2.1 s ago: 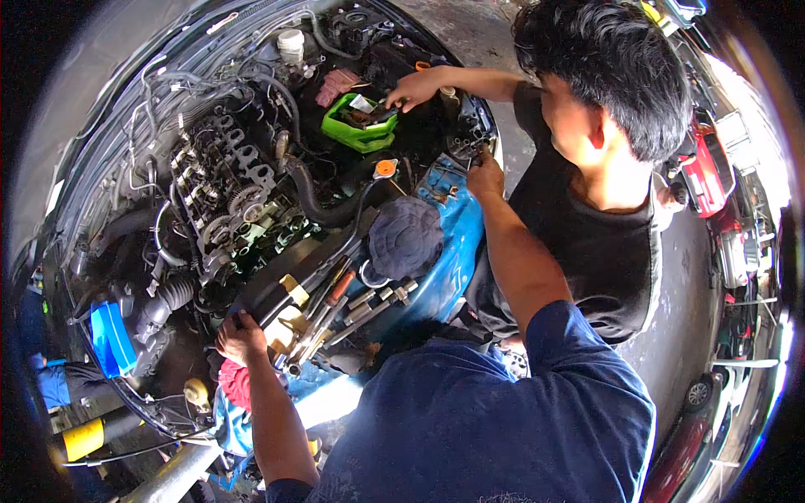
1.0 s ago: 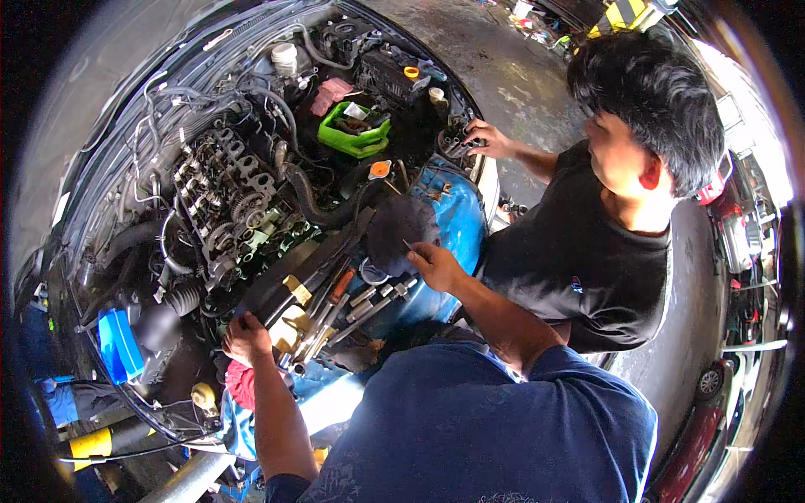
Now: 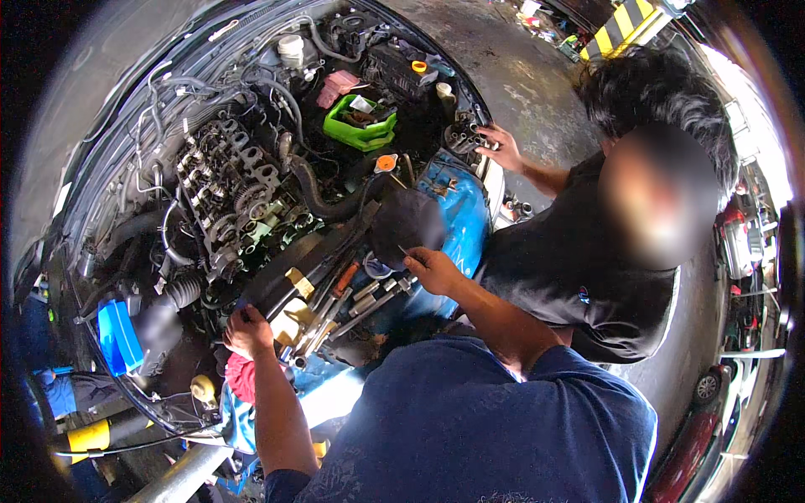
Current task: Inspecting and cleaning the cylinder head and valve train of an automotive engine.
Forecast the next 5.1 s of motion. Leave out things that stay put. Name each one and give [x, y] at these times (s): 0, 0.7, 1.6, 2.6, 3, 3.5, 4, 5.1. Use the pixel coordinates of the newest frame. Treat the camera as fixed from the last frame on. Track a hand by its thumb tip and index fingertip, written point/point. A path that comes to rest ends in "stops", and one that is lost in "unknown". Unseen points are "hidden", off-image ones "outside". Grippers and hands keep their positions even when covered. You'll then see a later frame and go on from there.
small metal scraper blade: [404, 250] [404, 253] [393, 260] [265, 155] [267, 151] [261, 147] [255, 142] hidden
right hand: [406, 260]/[409, 257] [405, 263]/[409, 259] [401, 267]/[401, 263] [264, 165]/[263, 151] [269, 154]/[270, 147] [265, 148]/[270, 142] [264, 135]/[259, 136] [258, 140]/[260, 139]

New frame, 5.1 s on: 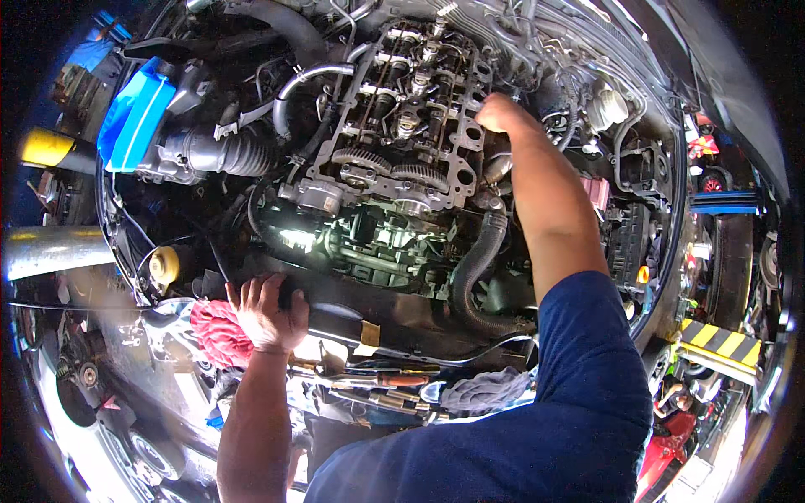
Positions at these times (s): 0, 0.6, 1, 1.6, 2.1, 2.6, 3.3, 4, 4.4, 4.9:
small metal scraper blade: hidden [486, 144] [482, 145] [497, 105] [487, 111] [489, 116] [492, 119] [482, 133] [475, 142] [472, 134]
right hand: [485, 120]/[486, 119] [486, 144]/[489, 149] [483, 140]/[484, 147] [497, 120]/[500, 131] [482, 129]/[478, 126] [488, 137]/[485, 135] [486, 132]/[489, 131] [483, 129]/[488, 127] [475, 142]/[473, 137] [473, 139]/[470, 135]

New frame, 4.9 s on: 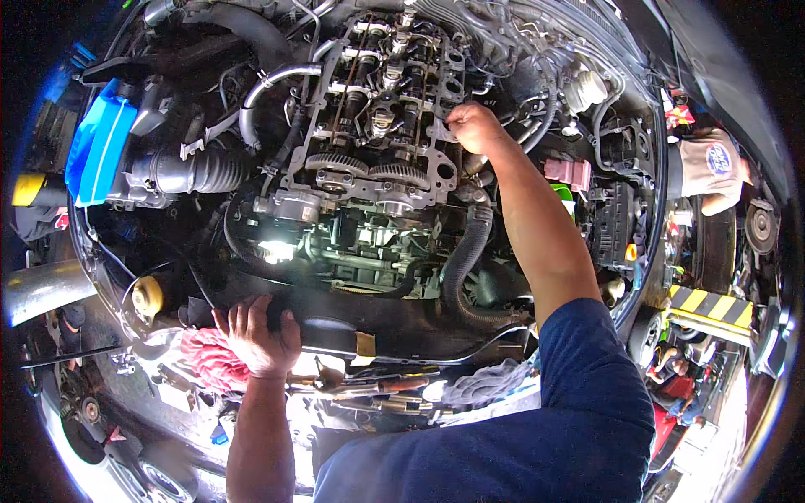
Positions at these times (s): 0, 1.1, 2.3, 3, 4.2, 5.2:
small metal scraper blade: [448, 124] hidden hidden [460, 109] hidden hidden
right hand: [449, 130]/[446, 125] [461, 120]/[457, 118] [462, 111]/[459, 109] [467, 111]/[463, 108] [460, 119]/[459, 117] [462, 119]/[457, 112]

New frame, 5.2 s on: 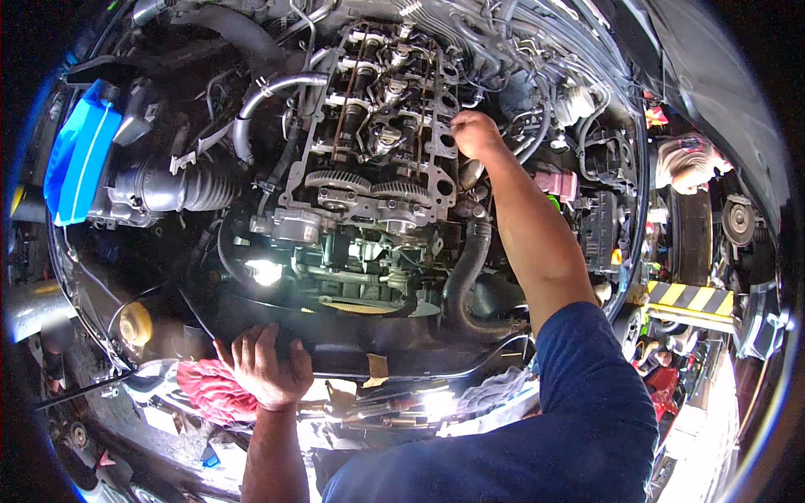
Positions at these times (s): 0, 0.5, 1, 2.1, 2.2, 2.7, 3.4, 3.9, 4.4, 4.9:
small metal scraper blade: hidden [442, 145] [443, 130] [449, 114] [453, 121] [445, 130] [448, 122] [456, 109] [462, 116] [462, 126]
right hand: [455, 133]/[450, 126] [444, 141]/[440, 138] [446, 135]/[442, 132] [451, 128]/[448, 124] [448, 127]/[448, 125] [438, 136]/[440, 129] [439, 135]/[442, 131] [444, 124]/[447, 127] [450, 122]/[458, 133] [452, 136]/[453, 133]

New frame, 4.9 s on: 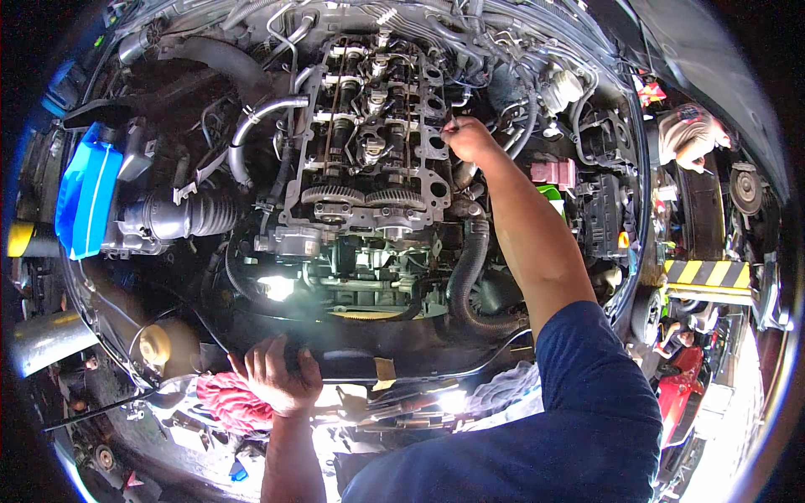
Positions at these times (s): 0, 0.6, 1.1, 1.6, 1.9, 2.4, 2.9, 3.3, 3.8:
small metal scraper blade: [453, 126] hidden hidden [435, 162] [440, 177] [430, 175] [437, 169] [442, 164] [448, 158]
right hand: [443, 137]/[445, 134] [439, 165]/[435, 160] [419, 161]/[437, 163] [440, 166]/[431, 161] [445, 180]/[439, 179] [435, 179]/[433, 176] [438, 181]/[437, 178] [458, 187]/[459, 181] [433, 182]/[442, 175]

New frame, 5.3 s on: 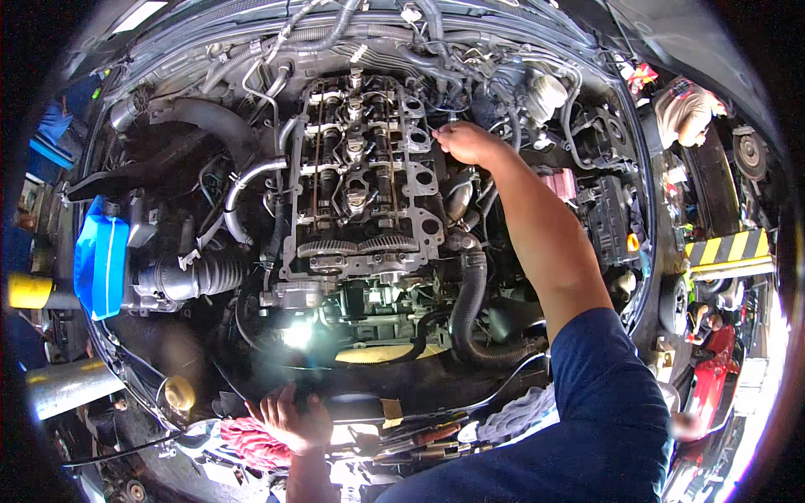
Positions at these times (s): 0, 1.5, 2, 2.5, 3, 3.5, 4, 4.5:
small metal scraper blade: [435, 133] [414, 144] [418, 146] [417, 142] [420, 146] [416, 149] [421, 146] [403, 147]
right hand: [436, 137]/[437, 144] [422, 139]/[414, 140] [424, 140]/[414, 140] [425, 138]/[419, 140] [430, 142]/[418, 140] [422, 143]/[414, 145] [433, 144]/[422, 139] [414, 160]/[408, 151]

